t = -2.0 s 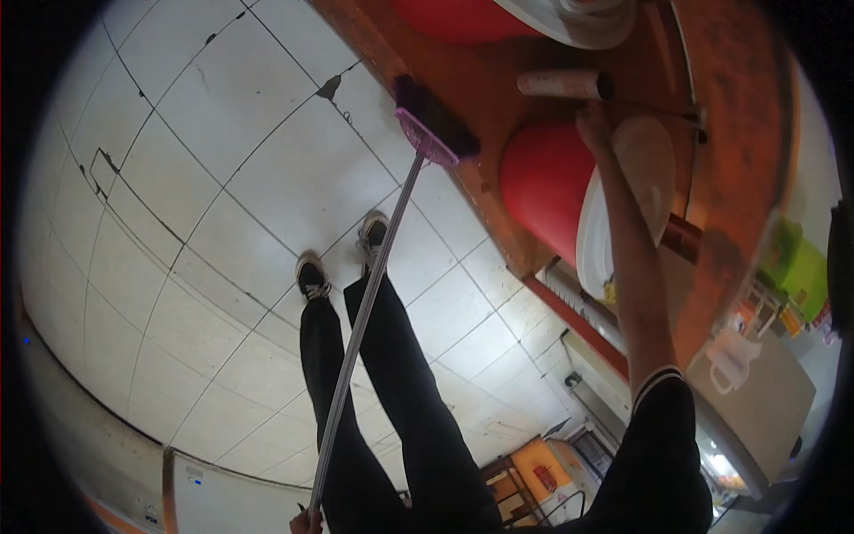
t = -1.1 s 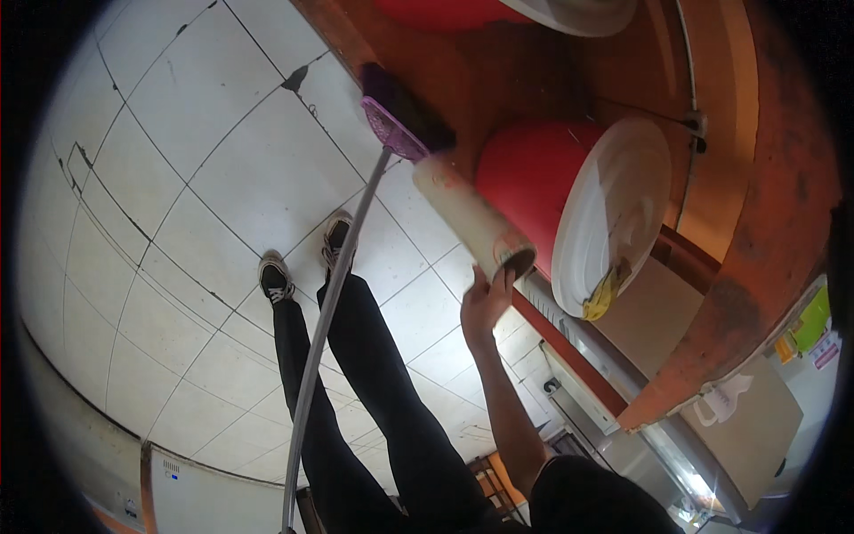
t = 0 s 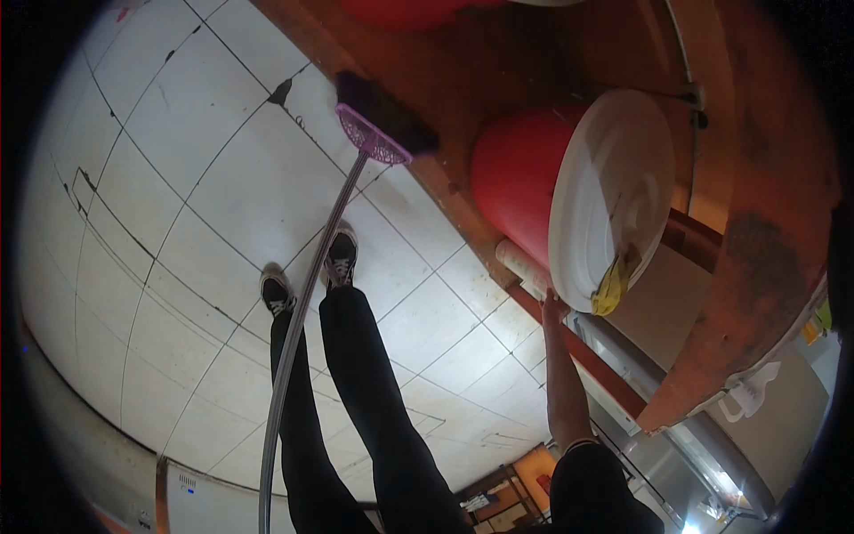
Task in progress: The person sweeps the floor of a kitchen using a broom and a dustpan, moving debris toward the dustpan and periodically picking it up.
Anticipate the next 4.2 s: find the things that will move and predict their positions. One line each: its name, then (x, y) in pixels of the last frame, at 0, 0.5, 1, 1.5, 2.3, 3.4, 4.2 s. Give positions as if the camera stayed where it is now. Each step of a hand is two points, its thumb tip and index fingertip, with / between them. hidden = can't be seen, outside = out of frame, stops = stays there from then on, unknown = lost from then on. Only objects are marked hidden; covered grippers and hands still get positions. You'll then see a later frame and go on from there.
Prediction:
purple broom with gray handle: (315, 270) (357, 254) (402, 175) (370, 160) (384, 226) (315, 329) (346, 351)
left hand: outside (248, 489)/(247, 507) (316, 253)/(292, 274) (254, 253)/(223, 293) (314, 408)/(317, 426) outside outside
right hand: (550, 289)/(567, 289) (360, 287)/(345, 276) (473, 112)/(469, 117) (424, 117)/(444, 100) (429, 138)/(442, 132) (293, 355)/(323, 331) (309, 354)/(340, 331)

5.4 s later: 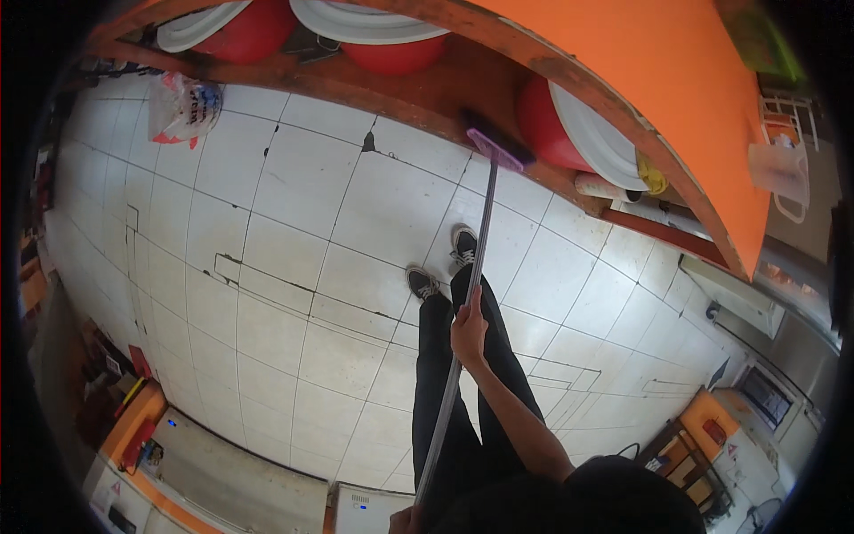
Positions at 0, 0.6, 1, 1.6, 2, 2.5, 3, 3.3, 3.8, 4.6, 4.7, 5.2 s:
purple broom with gray handle: (478, 264) (420, 259) (426, 234) (314, 219) (326, 220) (358, 249) (394, 278) (537, 344) (589, 320) (489, 314) (472, 342) (432, 303)
left hand: (424, 500)/(431, 510) (433, 494)/(437, 495) (442, 471)/(454, 481) (376, 368)/(400, 380) (399, 452)/(413, 468) (392, 486)/(400, 494) (396, 511)/(398, 514) (404, 521)/(399, 523) (497, 397)/(500, 404) outside outside (308, 468)/(325, 478)
right hand: (469, 301)/(483, 282) (426, 292)/(436, 267) (436, 265)/(442, 239) (308, 187)/(308, 162) (338, 244)/(341, 219) (361, 285)/(367, 255) (387, 331)/(404, 305) (513, 359)/(530, 347) (572, 325)/(578, 301) (419, 290)/(424, 291) (424, 312)/(427, 310) (442, 277)/(445, 276)

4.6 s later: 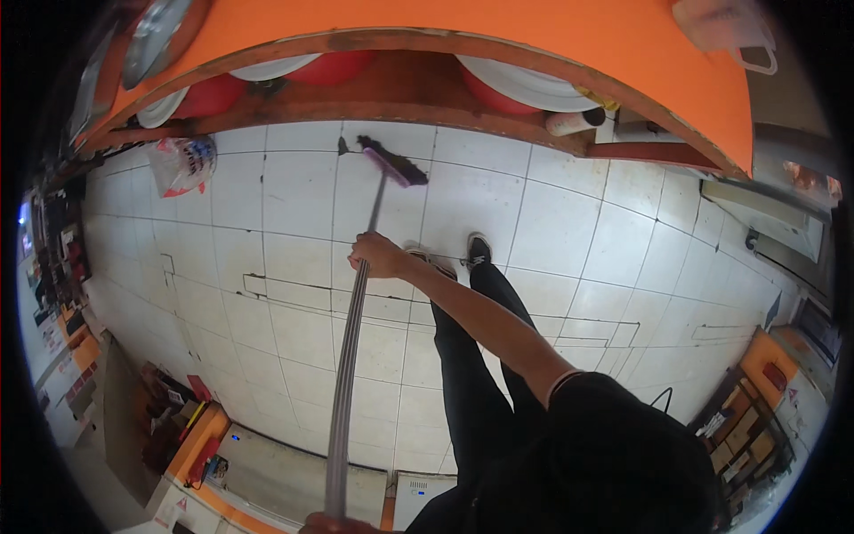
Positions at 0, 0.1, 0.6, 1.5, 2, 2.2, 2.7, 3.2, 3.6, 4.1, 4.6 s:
purple broom with gray handle: (363, 270) (357, 297) (378, 278) (318, 298) (230, 324) (297, 321) (309, 358) (427, 406) (418, 424) (394, 476) (355, 478)
left hand: outside outside (284, 430)/(300, 440) (234, 461)/(251, 467) outside (201, 516)/(219, 520) outside outside outside outside outside
right hand: (357, 268)/(361, 268) (367, 287)/(369, 284) (406, 256)/(409, 254) (358, 277)/(363, 276) (265, 322)/(264, 319) (331, 310)/(331, 308) (333, 330)/(336, 328) (447, 328)/(447, 328) (427, 368)/(432, 370) (415, 420)/(416, 422) (364, 419)/(371, 419)

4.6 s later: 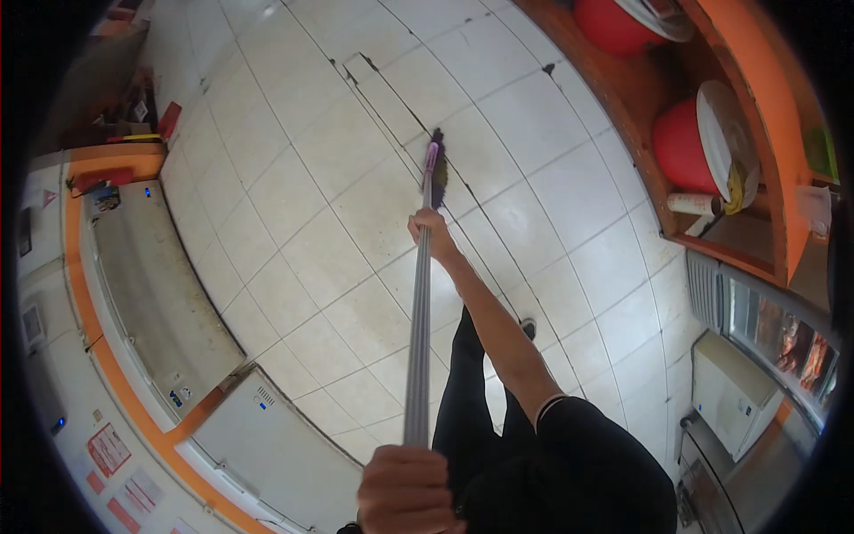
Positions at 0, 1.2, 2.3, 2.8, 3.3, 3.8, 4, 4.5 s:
purple broom with gray handle: (424, 244) (409, 424) (360, 366) (328, 393) (244, 363) (336, 436) (303, 402) (187, 308)
left hand: (471, 532)/(433, 525) (452, 397)/(448, 398) (406, 321)/(398, 322) (363, 343)/(359, 345) (275, 286)/(273, 286) (375, 419)/(373, 419) (344, 385)/(342, 386) (221, 251)/(220, 249)
right hand: (413, 229)/(423, 235) (360, 399)/(381, 393) (208, 217)/(261, 218) (248, 412)/(263, 419) (185, 503)/(201, 499) (286, 422)/(290, 425) (252, 389)/(255, 393) (97, 383)/(115, 394)

